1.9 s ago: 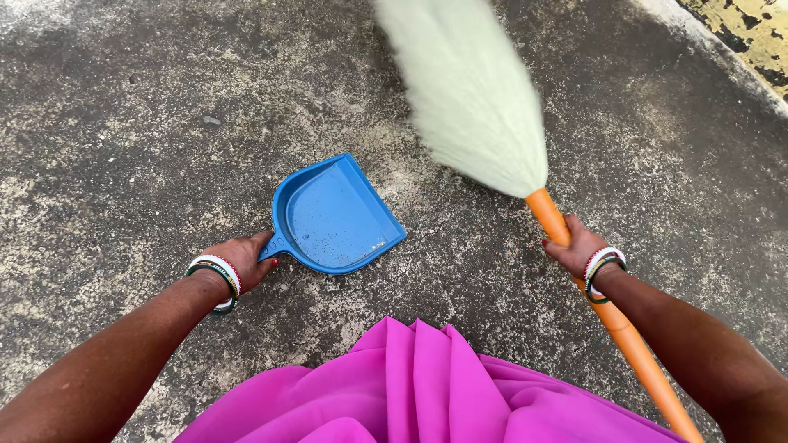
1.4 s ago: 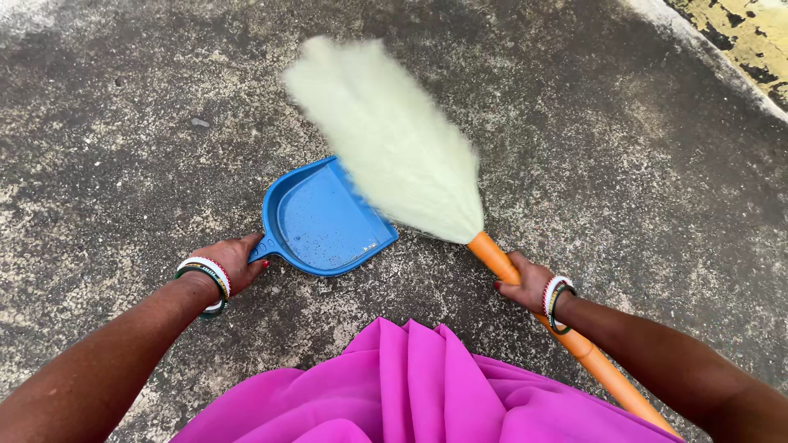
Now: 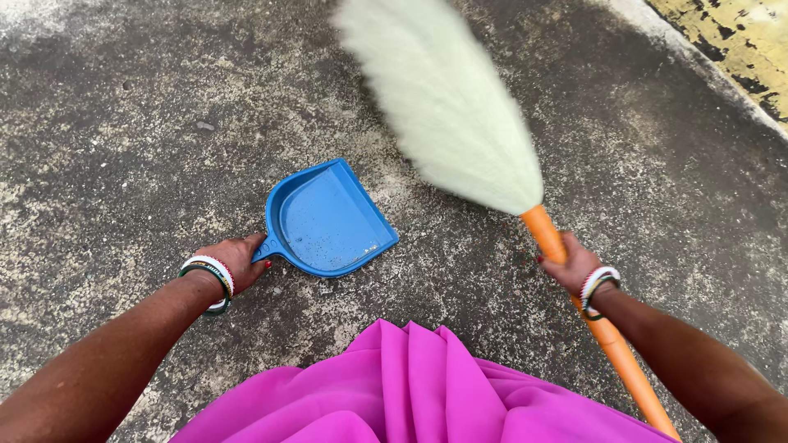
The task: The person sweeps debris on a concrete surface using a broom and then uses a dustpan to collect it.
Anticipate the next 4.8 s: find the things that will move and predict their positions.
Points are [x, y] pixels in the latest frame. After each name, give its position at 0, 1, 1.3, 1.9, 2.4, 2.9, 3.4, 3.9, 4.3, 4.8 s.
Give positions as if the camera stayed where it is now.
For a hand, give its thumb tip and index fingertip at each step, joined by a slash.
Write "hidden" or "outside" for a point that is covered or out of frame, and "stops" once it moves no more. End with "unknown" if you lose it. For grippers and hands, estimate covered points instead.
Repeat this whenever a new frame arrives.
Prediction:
broom with orange handle and pale bristles: [522, 197] [513, 205] [551, 209] [468, 233] [516, 215] [456, 225] [523, 214] [440, 205] [499, 195] [444, 215]
right hand: [540, 264]/[555, 242] [534, 271]/[549, 246] [555, 277]/[575, 261] [503, 293]/[512, 267] [533, 282]/[550, 258] [491, 290]/[498, 265] [535, 279]/[556, 254] [481, 260]/[490, 233] [522, 259]/[536, 236] [490, 269]/[494, 244]

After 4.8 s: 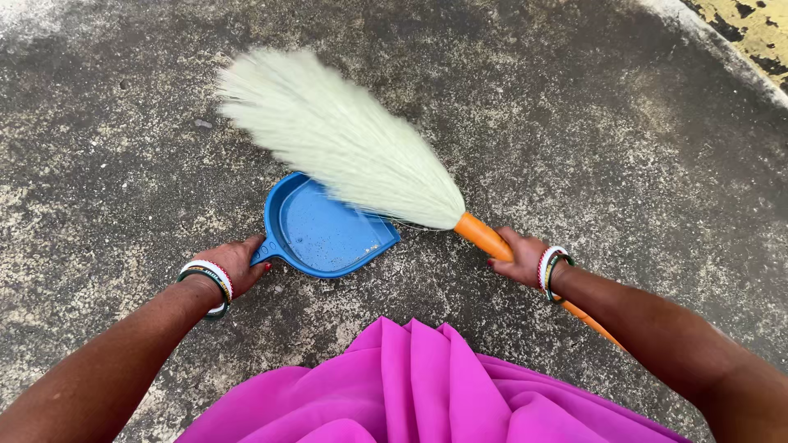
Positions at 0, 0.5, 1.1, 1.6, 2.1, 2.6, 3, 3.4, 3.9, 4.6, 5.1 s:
broom with orange handle and pale bristles: [446, 210] [519, 193] [462, 219] [537, 199] [471, 211] [544, 188] [489, 194] [483, 211] [500, 219] [550, 196] [481, 228]
right hand: [493, 265]/[497, 239] [542, 262]/[558, 238] [506, 278]/[512, 250] [555, 265]/[574, 240] [513, 266]/[520, 239] [559, 257]/[579, 234] [519, 254]/[531, 231] [522, 271]/[530, 242] [536, 277]/[546, 249] [567, 264]/[584, 242] [518, 291]/[528, 266]

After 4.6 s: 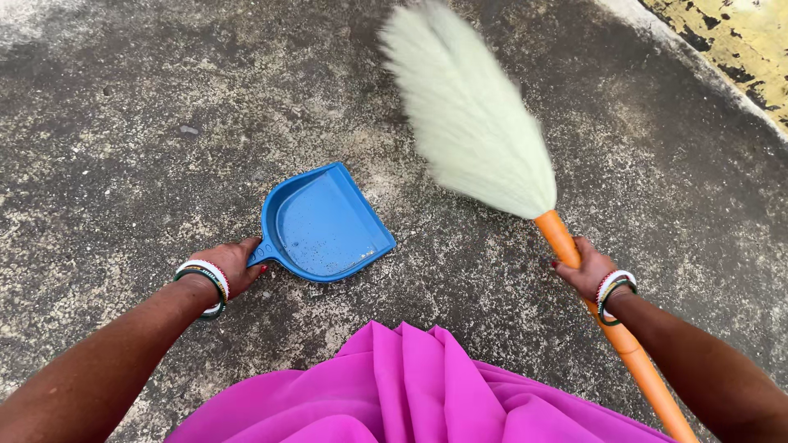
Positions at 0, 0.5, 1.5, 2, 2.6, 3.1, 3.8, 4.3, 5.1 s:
broom with orange handle and pale bristles: [536, 201] [470, 232] [486, 227] [538, 206] [479, 237] [525, 197] [466, 243] [523, 207] [502, 212]
right hand: [553, 266]/[569, 244] [506, 293]/[516, 269] [516, 290]/[528, 264] [557, 273]/[574, 249] [511, 300]/[521, 273] [535, 268]/[550, 250] [511, 297]/[516, 271] [535, 275]/[551, 257] [527, 278]/[537, 255]

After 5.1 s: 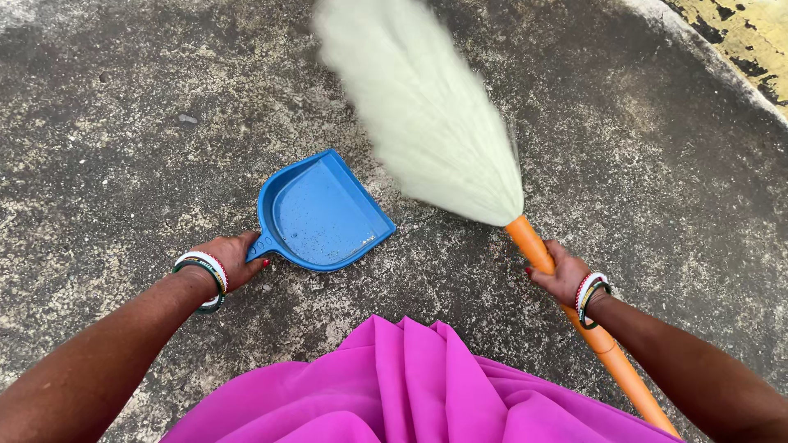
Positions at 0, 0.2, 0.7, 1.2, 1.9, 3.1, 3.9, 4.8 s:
blue plastic dustpan: [320, 212] [320, 213] [310, 226] [324, 209] [321, 209] [329, 209] [341, 216] [341, 218]
broom with orange handle and pale bristles: [505, 207] [507, 206] [470, 232] [510, 202] [545, 199] [608, 266] [613, 252] [506, 253]
left hand: [266, 263]/[255, 245] [265, 264]/[254, 250] [265, 264]/[252, 250] [273, 263]/[260, 248] [266, 259]/[257, 235] [270, 254]/[266, 234] [281, 257]/[276, 230] [284, 257]/[278, 237]
right hand: [530, 274]/[540, 251] [530, 274]/[544, 251] [515, 288]/[519, 263] [531, 267]/[546, 247] [556, 267]/[575, 248] [605, 339]/[631, 322] [602, 320]/[627, 313] [535, 319]/[546, 296]

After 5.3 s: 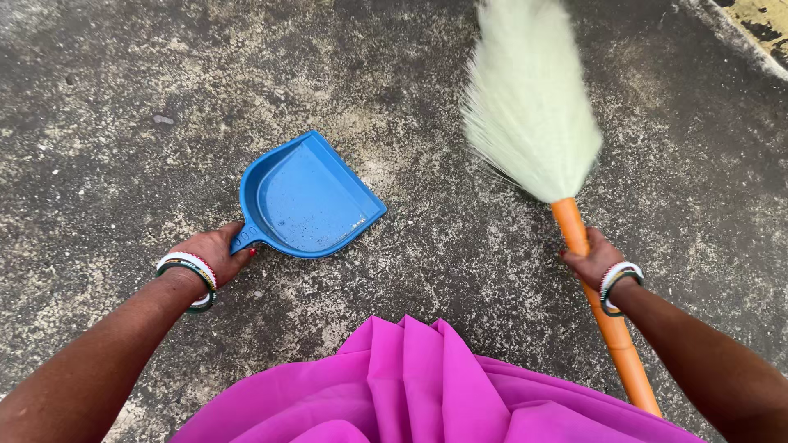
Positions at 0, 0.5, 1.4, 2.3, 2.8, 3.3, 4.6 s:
blue plastic dustpan: [304, 197] [305, 196] [320, 201] [322, 204] [320, 205] [323, 203] [304, 203]
broom with orange handle and pale bristles: [558, 185] [492, 221] [532, 278] [545, 246] [569, 217] [550, 179] [487, 237]
right hand: [562, 253]/[580, 237] [529, 284]/[539, 258] [558, 356]/[568, 336] [564, 319]/[581, 297] [578, 291]/[596, 275] [555, 247]/[573, 233] [531, 299]/[538, 278]

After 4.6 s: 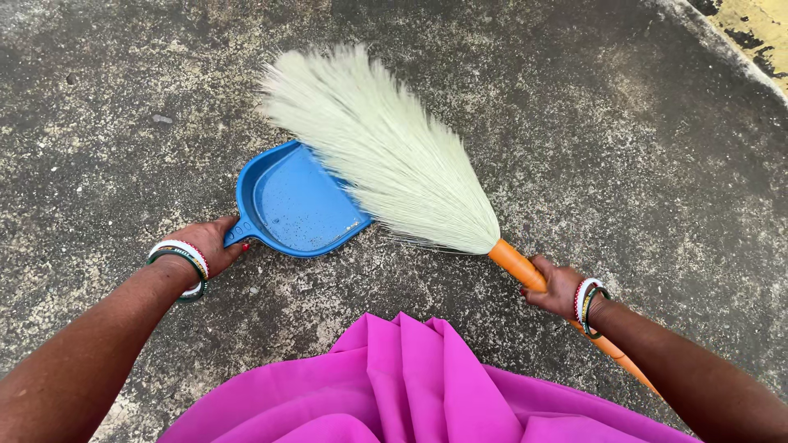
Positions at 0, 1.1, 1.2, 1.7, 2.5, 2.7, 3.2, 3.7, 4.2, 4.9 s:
blue plastic dustpan: [299, 201] [298, 201] [301, 198] [299, 197] [302, 196] [299, 195] [302, 196] [299, 195] [303, 193] [262, 190]
broom with orange handle and pale bristles: [479, 235] [486, 231] [501, 219] [516, 226] [513, 233] [524, 220] [486, 228] [541, 194] [500, 187] [510, 132]
left hand: [244, 247]/[235, 226] [245, 251]/[234, 237] [245, 251]/[237, 233] [247, 251]/[235, 240] [249, 254]/[231, 247] [248, 254]/[228, 246] [250, 253]/[232, 243] [251, 252]/[232, 241] [263, 240]/[239, 220] [221, 239]/[195, 222]
right hand: [523, 296]/[529, 275] [527, 295]/[535, 270] [534, 287]/[544, 264] [539, 297]/[552, 275] [539, 301]/[552, 282] [546, 287]/[563, 271] [514, 298]/[524, 276] [548, 266]/[565, 251] [515, 256]/[530, 242] [508, 186]/[530, 172]

